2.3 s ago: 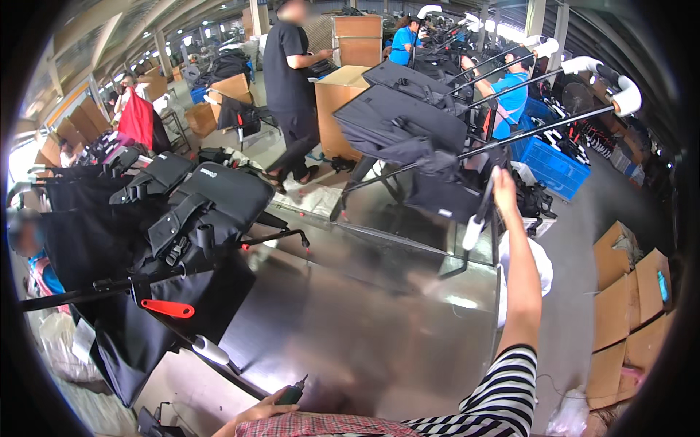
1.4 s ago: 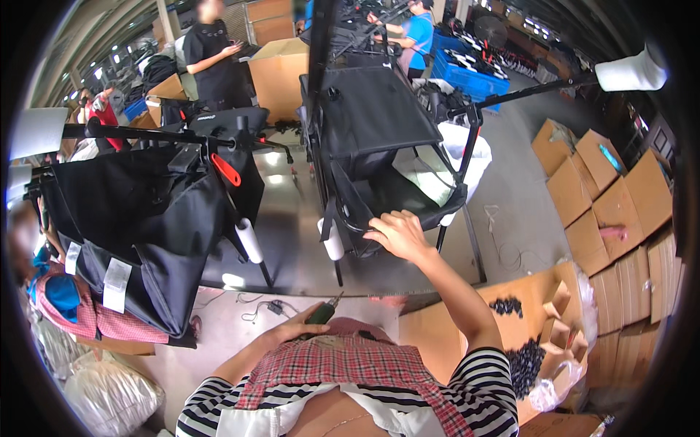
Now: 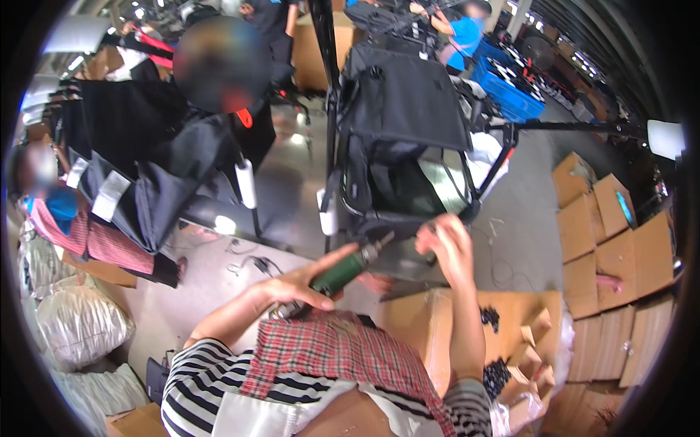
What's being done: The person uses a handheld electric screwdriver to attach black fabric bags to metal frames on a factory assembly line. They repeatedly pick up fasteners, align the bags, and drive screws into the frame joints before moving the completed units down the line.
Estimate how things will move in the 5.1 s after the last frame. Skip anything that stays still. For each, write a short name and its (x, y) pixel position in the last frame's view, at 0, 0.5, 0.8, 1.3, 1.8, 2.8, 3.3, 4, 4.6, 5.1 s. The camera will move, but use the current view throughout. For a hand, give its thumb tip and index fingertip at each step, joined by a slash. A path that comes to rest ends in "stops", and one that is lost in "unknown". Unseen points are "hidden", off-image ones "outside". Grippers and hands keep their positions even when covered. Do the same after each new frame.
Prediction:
green electric screwdriver: (337, 274) (294, 237) (287, 222) (292, 214) (279, 204) (307, 146) (265, 155) (261, 160) (244, 149) (214, 196)
black stroller frame with fabric bag: (402, 142) (402, 142) (402, 142) (402, 142) (402, 142) (402, 142) (408, 133) (409, 126) (407, 106) (418, 189)
small black screw fastener: (431, 227) (362, 179) (356, 170) (349, 165) (339, 159) (330, 73) (279, 84) (263, 79) (236, 46) (188, 67)
left hand: (334, 311)/(353, 248) (287, 284)/(315, 204) (276, 263)/(311, 194) (282, 255)/(313, 187) (251, 231)/(309, 184) (291, 155)/(325, 120) (259, 182)/(277, 131) (261, 176)/(268, 125) (235, 174)/(254, 110) (200, 230)/(224, 151)
right hand: (441, 229)/(438, 227) (368, 169)/(364, 171) (361, 160)/(357, 162) (349, 160)/(352, 165) (354, 136)/(352, 146) (320, 226)/(332, 232) (359, 82)/(364, 79) (357, 81)/(362, 79) (491, 89)/(494, 34) (391, 267)/(408, 212)

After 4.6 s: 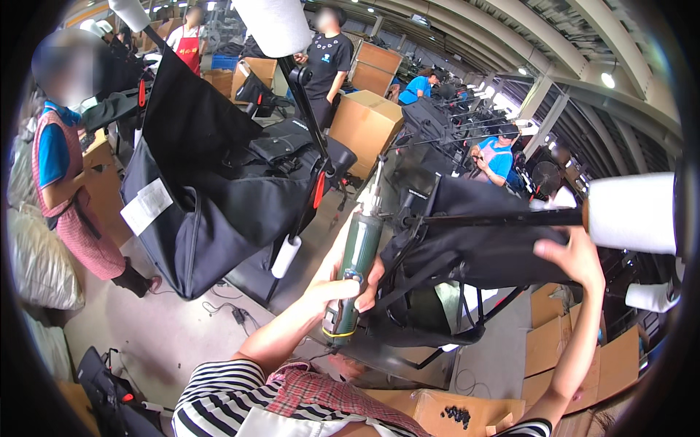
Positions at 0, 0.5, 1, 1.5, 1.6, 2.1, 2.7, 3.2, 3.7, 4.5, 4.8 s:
green electric screwdriver: (357, 262) (344, 310) (351, 295) (344, 280) (341, 278) (340, 283) (353, 287) (377, 303) (409, 312) (410, 341) (407, 353)
black stroller frame with fabric bag: (454, 240) (434, 306) (436, 294) (439, 295) (439, 288) (459, 292) (463, 282) (460, 287) (462, 297) (474, 297) (445, 303)
small black screw fastener: (382, 158) (375, 182) (387, 188) (384, 183) (384, 183) (383, 183) (404, 187) (445, 207) (495, 231) hidden hidden
left hand: (355, 289)/(365, 222) (334, 341)/(354, 266) (346, 325)/(365, 267) (343, 309)/(361, 254) (342, 308)/(353, 244) (332, 308)/(352, 241) (344, 323)/(370, 252) (372, 360)/(391, 248) (402, 373)/(429, 262) (381, 393)/(431, 291) (360, 398)/(419, 355)
right hand: (535, 259)/(548, 213) (414, 370)/(432, 327) (405, 287)/(437, 278) (424, 273)/(432, 272) (458, 255)/(461, 255) (522, 222)/(524, 207) (516, 219)/(508, 199) (486, 213)/(496, 192) (502, 227)/(507, 199) (516, 248)/(529, 213) (509, 365)/(510, 364)

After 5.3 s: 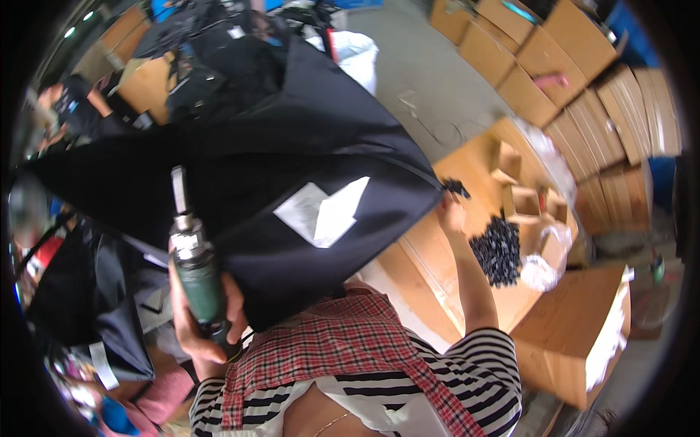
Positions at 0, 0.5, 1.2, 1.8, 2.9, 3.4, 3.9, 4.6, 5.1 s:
green electric screwdriver: (198, 279) (211, 298) (167, 308) (117, 295) (106, 282) (94, 274) (70, 229) (75, 218) (138, 251)
black stroller frame with fabric bag: (257, 153) (257, 153) (257, 153) (257, 153) (229, 139) (229, 138) (241, 140) (217, 139) (223, 140)
small black screw fastener: hidden (418, 104) (132, 188) (54, 182) (44, 189) (25, 185) hidden hidden (91, 142)
left hand: (225, 353)/(192, 229) (240, 373)/(214, 226) (200, 376)/(157, 244) (144, 364)/(104, 228) (122, 321)/(92, 236) (102, 304)/(77, 227) (69, 243)/(50, 190) (87, 227)/(51, 184) (177, 296)/(121, 205)
right hand: (437, 202)/(441, 198) (428, 106)/(430, 110) (119, 170)/(131, 176) (114, 284)/(101, 246) (87, 119)/(77, 117) (79, 166)/(68, 145) (89, 147)/(90, 139) (82, 148)/(67, 130) (91, 133)/(72, 128)

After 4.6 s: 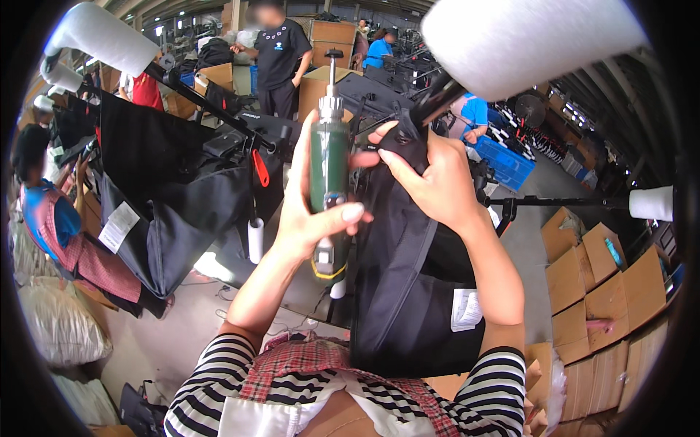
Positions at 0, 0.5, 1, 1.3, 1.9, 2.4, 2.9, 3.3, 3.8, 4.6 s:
green electric screwdriver: (329, 180) (340, 255) (348, 258) (352, 260) (357, 261) (356, 273) (356, 272) (358, 275) (320, 276) (267, 348)
black stroller frame with fabric bag: (416, 235) (412, 236) (415, 236) (417, 236) (421, 235) (432, 247) (427, 255) (426, 251) (427, 244) (310, 217)
small black screw fastener: (334, 54) (389, 160) (391, 160) (390, 159) (390, 158) (390, 156) (392, 157) (390, 159) hidden hidden
left hand: (362, 213)/(312, 118) (355, 312)/(345, 209) (373, 308)/(348, 204) (377, 309)/(349, 207) (380, 306)/(357, 208) (360, 298)/(376, 233) (364, 293)/(378, 222) (369, 294)/(380, 225) (312, 311)/(334, 238) (281, 329)/(282, 315)
right hand: (386, 156)/(386, 128) (399, 157)/(393, 134) (403, 158)/(394, 134) (400, 159)/(394, 131) (404, 161)/(395, 132) (400, 158)/(395, 130) (402, 155)/(396, 131) (402, 155)/(393, 130) (434, 197)/(442, 151) (407, 197)/(426, 171)

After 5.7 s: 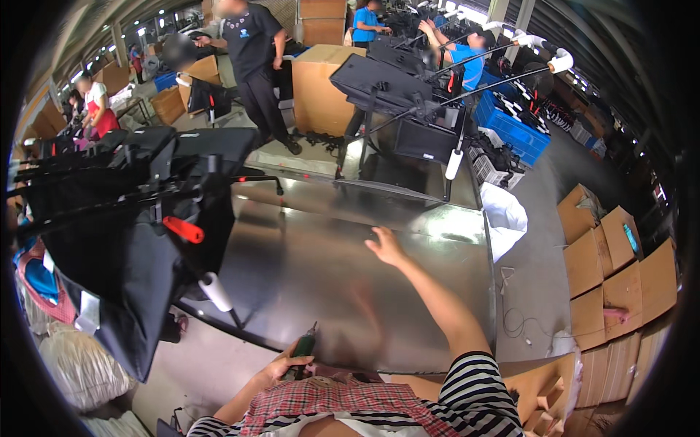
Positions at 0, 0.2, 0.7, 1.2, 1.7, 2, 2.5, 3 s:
green electric screwdriver: (303, 350) (316, 340) (314, 333) (300, 355) (284, 383) (295, 391) (307, 392) (321, 396)
black stroller frame with fabric bag: (405, 104) (405, 104) (410, 99) (376, 182) (388, 204) (384, 223) (433, 292) (456, 291)
left hand: (311, 361)/(308, 342) (328, 349)/(323, 338) (328, 337)/(322, 331) (309, 365)/(307, 347) (295, 392)/(297, 375) (307, 399)/(307, 386) (318, 402)/(318, 382) (325, 408)/(325, 389)
right hand: (363, 241)/(371, 226) (421, 193)/(430, 189) (464, 140)/(460, 147) (382, 202)/(386, 203) (424, 286)/(433, 274) (408, 304)/(420, 295) (368, 364)/(387, 356) (452, 393)/(463, 386)

